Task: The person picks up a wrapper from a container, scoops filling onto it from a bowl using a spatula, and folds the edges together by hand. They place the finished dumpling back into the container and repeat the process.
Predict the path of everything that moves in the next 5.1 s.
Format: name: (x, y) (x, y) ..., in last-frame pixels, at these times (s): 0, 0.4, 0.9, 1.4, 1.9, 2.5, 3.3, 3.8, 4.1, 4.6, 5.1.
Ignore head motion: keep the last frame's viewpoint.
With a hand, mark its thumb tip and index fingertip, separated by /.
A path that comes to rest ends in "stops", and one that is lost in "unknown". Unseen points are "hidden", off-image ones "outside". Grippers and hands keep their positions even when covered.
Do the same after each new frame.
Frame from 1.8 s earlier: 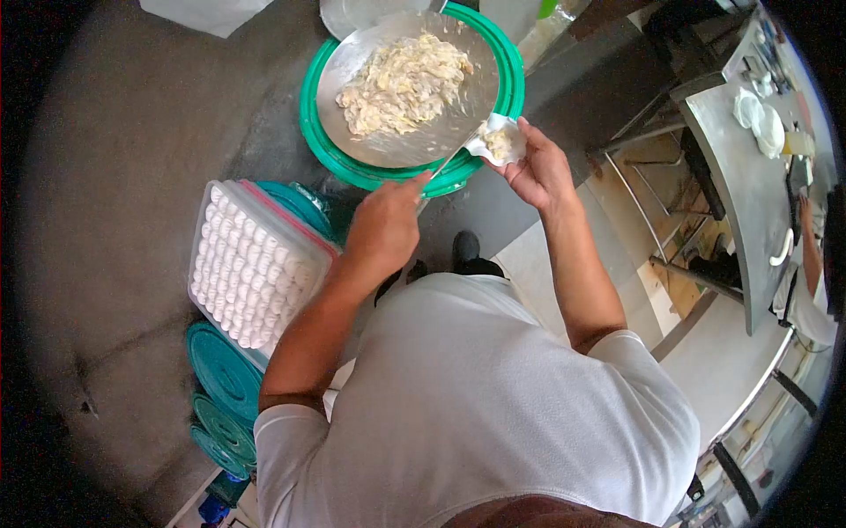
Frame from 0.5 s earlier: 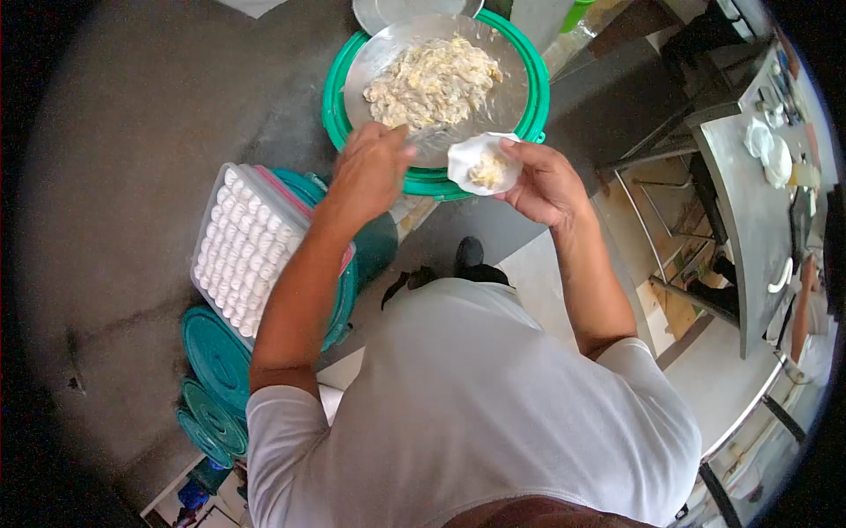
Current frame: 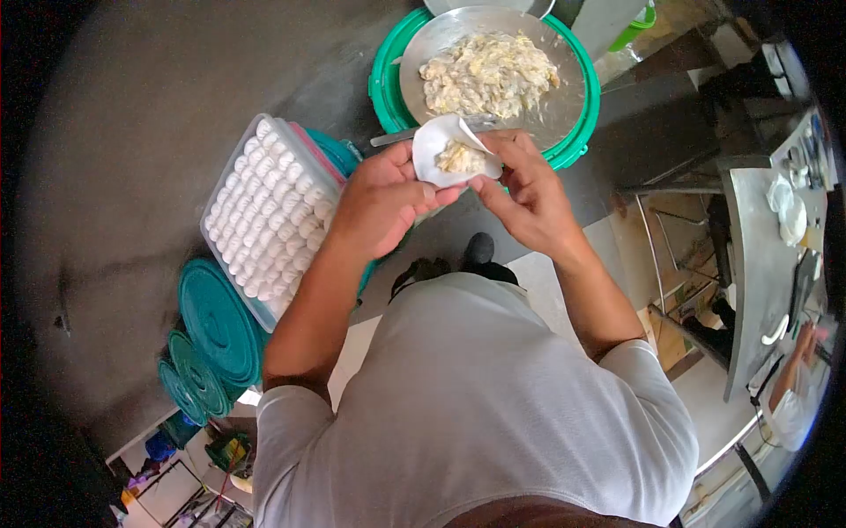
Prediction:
white dumpling wrapper with filling: (455, 153) (381, 233) (293, 297) (232, 349) (228, 352) (244, 362) (259, 365) (246, 352) (241, 351) (203, 338) (221, 315)
left hand: (440, 176)/(449, 144) (422, 242)/(396, 183) (318, 313)/(301, 272) (247, 365)/(222, 341) (236, 371)/(226, 345) (253, 377)/(238, 359) (263, 372)/(247, 357) (244, 357)/(232, 347) (228, 351)/(220, 344) (197, 339)/(191, 326) (213, 322)/(209, 297)
right hand: (475, 187)/(479, 130) (418, 246)/(416, 154) (315, 299)/(308, 285) (247, 356)/(232, 350) (235, 360)/(222, 358) (252, 369)/(240, 367) (263, 369)/(256, 361) (248, 359)/(243, 350) (238, 350)/(236, 340) (196, 338)/(189, 328) (214, 318)/(213, 303)

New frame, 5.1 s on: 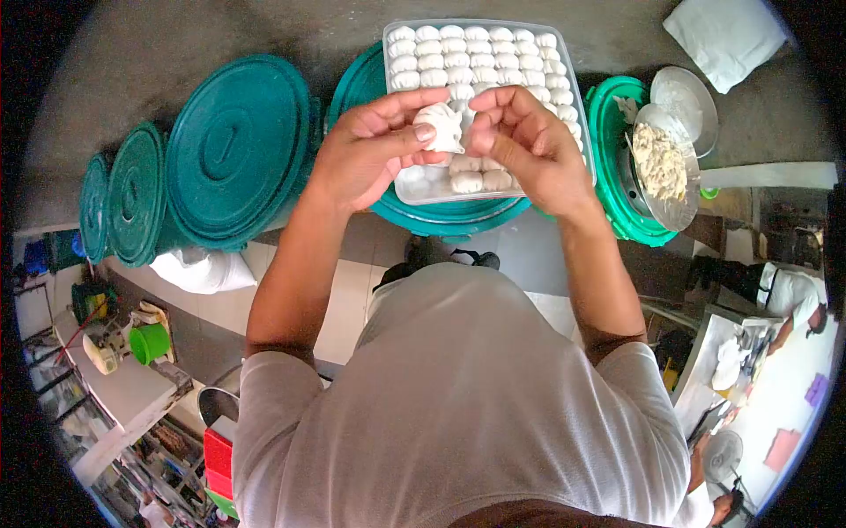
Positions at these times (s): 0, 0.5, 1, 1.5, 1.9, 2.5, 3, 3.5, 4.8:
white dumpling wrapper with filling: (439, 128) (448, 134) (383, 107) (360, 133) (412, 156) stops
left hand: (430, 124)/(446, 95) (448, 142)/(449, 107) (385, 108)/(382, 82) (360, 141)/(354, 111) (407, 165)/(415, 140) (397, 158)/(387, 100) (402, 169)/(380, 94) (439, 159)/(435, 79) (413, 112)/(390, 67)
right hand: (475, 124)/(474, 108) (468, 109)/(467, 137) (426, 136)/(460, 69) (424, 161)/(415, 87) (435, 152)/(437, 92) (421, 169)/(429, 89) (429, 172)/(423, 83) (466, 148)/(460, 135) (455, 112)/(449, 77)

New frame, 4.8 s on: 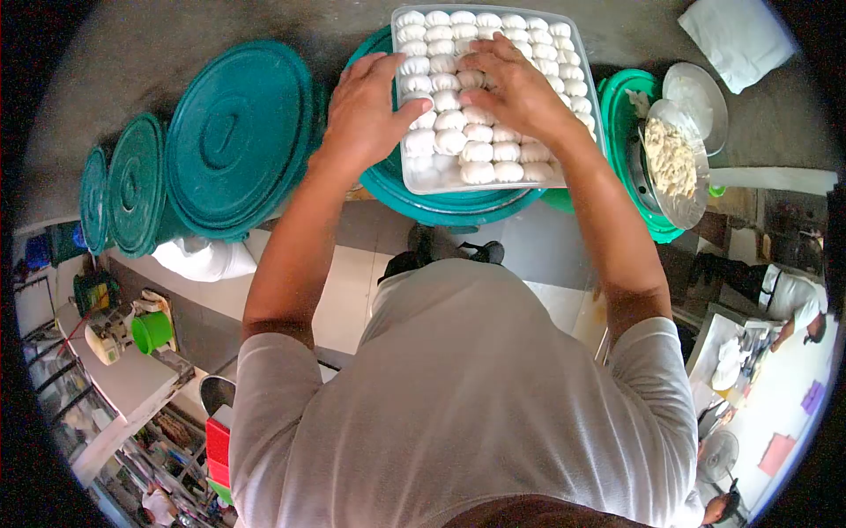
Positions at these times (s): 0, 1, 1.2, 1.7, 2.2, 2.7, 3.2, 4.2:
left hand: (423, 100)/(399, 52) (442, 106)/(423, 49) (440, 108)/(423, 50) (451, 147)/(456, 74) (451, 152)/(473, 108) (457, 143)/(462, 120) (423, 153)/(434, 81) (388, 115)/(359, 71)
right hand: (466, 100)/(461, 64) (456, 110)/(451, 65) (458, 106)/(448, 62) (477, 126)/(468, 84) (482, 134)/(476, 121) (489, 138)/(487, 125) (446, 152)/(441, 80) (420, 135)/(417, 61)

